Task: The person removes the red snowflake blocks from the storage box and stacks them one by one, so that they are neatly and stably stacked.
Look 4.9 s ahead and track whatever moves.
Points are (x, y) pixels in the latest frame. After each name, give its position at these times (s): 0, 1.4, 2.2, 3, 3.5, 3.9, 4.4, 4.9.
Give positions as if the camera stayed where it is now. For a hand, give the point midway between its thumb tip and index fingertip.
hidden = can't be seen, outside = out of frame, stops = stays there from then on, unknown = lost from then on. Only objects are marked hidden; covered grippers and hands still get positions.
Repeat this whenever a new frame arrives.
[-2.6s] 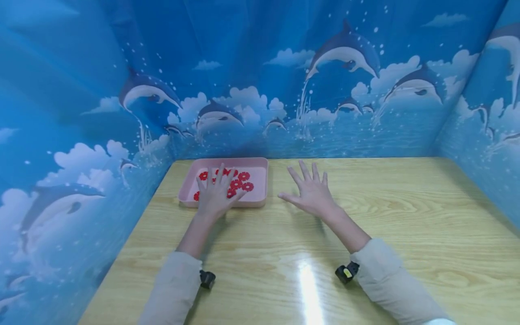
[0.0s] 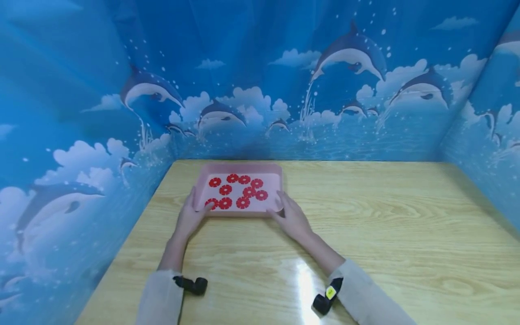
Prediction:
pink plastic tray: (239, 190) (264, 202) (282, 207) (298, 215) stops
red snowflake block: (262, 195) (286, 207) (305, 213) (321, 220) (325, 222) stops
red snowflake block: (257, 183) (280, 194) (298, 199) (313, 206) stops
red snowflake block: (249, 192) (273, 204) (291, 209) (306, 216) stops
red snowflake block: (243, 202) (268, 215) (285, 222) (301, 228) stops

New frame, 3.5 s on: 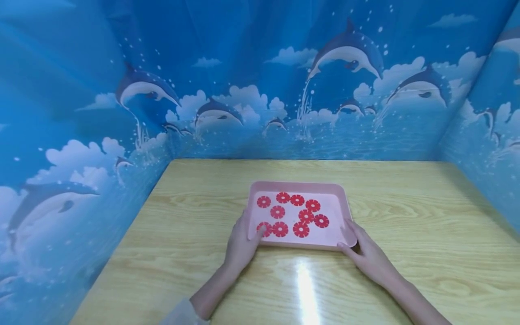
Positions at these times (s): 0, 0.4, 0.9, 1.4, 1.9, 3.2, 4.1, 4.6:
red snowflake block: (322, 221) (322, 220) (322, 220) (322, 221) (321, 220) (338, 209) (370, 211) (371, 216)
left hand: (254, 216) (246, 198) stops
right hand: (343, 230) (340, 212) (323, 219) (323, 222) (322, 224) (339, 213) (373, 213) (374, 218)

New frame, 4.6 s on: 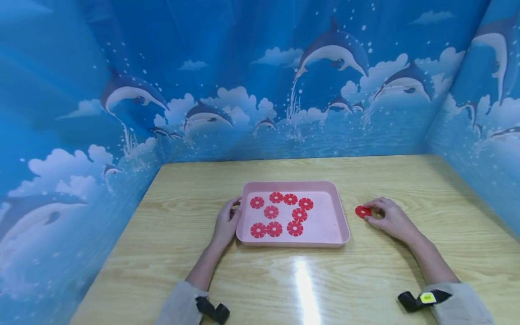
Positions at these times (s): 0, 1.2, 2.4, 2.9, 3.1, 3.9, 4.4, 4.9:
red snowflake block: (306, 204) (306, 204) (306, 204) (305, 204) (307, 205) (319, 198) (335, 197) (355, 198)
right hand: (365, 213) (354, 205) (307, 205) (307, 206) (308, 205) (321, 201) (338, 200) (359, 201)

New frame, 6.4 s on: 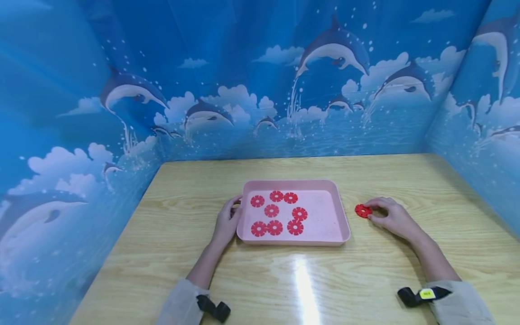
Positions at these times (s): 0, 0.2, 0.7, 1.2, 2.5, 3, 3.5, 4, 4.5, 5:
right hand: (366, 211) (367, 211) (367, 211) (367, 211) (353, 205) (312, 207) (302, 212) stops

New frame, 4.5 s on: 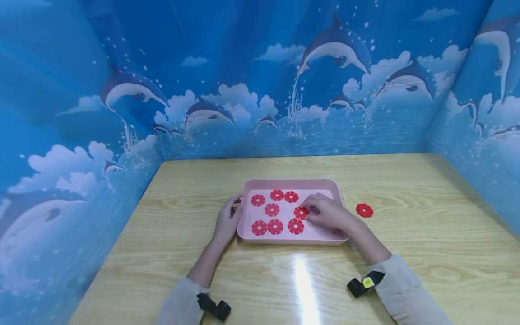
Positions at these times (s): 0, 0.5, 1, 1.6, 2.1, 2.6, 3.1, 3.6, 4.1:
red snowflake block: (301, 212) (301, 210) (312, 203) (339, 199) (359, 200) (364, 206) stops
right hand: (302, 213) (303, 212) (315, 206) (343, 203) (362, 203) (368, 207) stops

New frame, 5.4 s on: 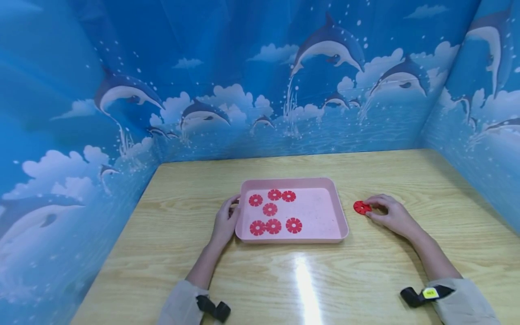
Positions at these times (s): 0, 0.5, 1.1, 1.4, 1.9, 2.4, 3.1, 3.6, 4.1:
red snowflake block: (293, 226) (293, 226) (293, 226) (293, 226) (293, 225) (294, 225) (303, 215) (321, 207) (343, 202)
right hand: (365, 208) (356, 204) (304, 216) (294, 224) (293, 228) (294, 227) (304, 218) (323, 211) (345, 205)

